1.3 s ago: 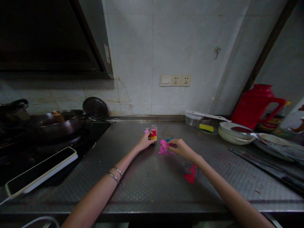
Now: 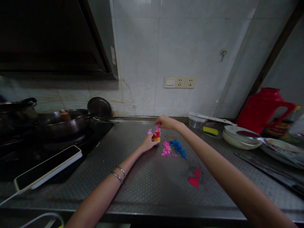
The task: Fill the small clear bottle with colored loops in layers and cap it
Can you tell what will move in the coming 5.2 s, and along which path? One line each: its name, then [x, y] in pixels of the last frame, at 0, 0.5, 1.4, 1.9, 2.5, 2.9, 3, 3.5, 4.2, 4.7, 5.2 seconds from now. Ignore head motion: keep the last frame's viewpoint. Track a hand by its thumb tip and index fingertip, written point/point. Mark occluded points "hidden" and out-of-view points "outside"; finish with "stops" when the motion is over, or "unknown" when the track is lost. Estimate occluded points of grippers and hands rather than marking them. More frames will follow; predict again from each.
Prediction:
bunch of pink loops: hidden hidden hidden hidden hidden [168, 149] [168, 148] [168, 147] [167, 142] [158, 127] [158, 131]
right hand: [161, 126]/[155, 126] [155, 122]/[160, 130] [171, 132]/[169, 131] [179, 155]/[173, 152] [169, 159]/[164, 149] [169, 153]/[165, 147] [169, 152]/[166, 145] [168, 149]/[169, 148] [168, 141]/[168, 141] [158, 125]/[158, 126] [156, 125]/[156, 126]

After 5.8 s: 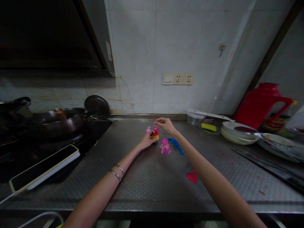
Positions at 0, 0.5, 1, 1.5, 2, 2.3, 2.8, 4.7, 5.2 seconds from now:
bunch of pink loops: hidden hidden hidden [165, 146] [166, 146] [166, 145] [164, 131] [156, 127] [156, 128]
right hand: [155, 123]/[155, 122] [165, 135]/[164, 133] [168, 153]/[165, 142] [167, 148]/[165, 145] [166, 147]/[166, 147] [167, 146]/[166, 146] [166, 131]/[165, 131] [149, 120]/[156, 127] unknown

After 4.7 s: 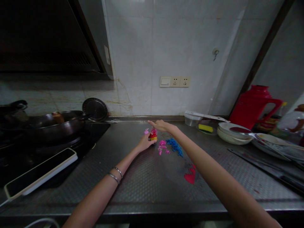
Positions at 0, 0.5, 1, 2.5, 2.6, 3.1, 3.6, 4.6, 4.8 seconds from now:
bunch of pink loops: hidden hidden hidden [162, 134] [162, 132] [154, 125] [154, 129] stops

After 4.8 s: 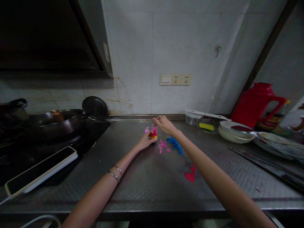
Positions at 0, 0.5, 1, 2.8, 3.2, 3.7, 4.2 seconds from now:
bunch of pink loops: hidden hidden hidden [163, 145] [163, 145] [165, 140] [158, 124]
right hand: [154, 120]/[155, 126] [156, 123]/[155, 123] [159, 122]/[155, 121] [165, 146]/[163, 146] [164, 146]/[163, 147] [166, 143]/[162, 143] [162, 125]/[158, 124]

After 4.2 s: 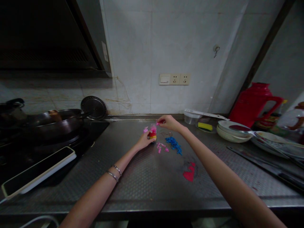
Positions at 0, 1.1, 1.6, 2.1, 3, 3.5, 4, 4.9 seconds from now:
right hand: [161, 125]/[157, 124] [163, 128]/[159, 127] [168, 152]/[166, 150] [167, 148]/[163, 148] [163, 145]/[157, 146] [166, 144]/[160, 142] [165, 145]/[161, 143] [162, 153]/[158, 149]

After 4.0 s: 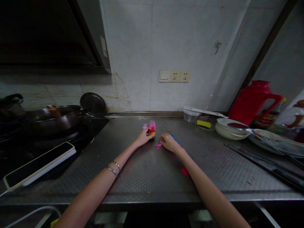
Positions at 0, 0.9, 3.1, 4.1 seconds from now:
bunch of pink loops: [159, 145] [158, 146] [152, 121] [151, 124]
right hand: [163, 141]/[160, 139] [160, 149]/[156, 145] [153, 120]/[151, 119] [153, 120]/[150, 120]

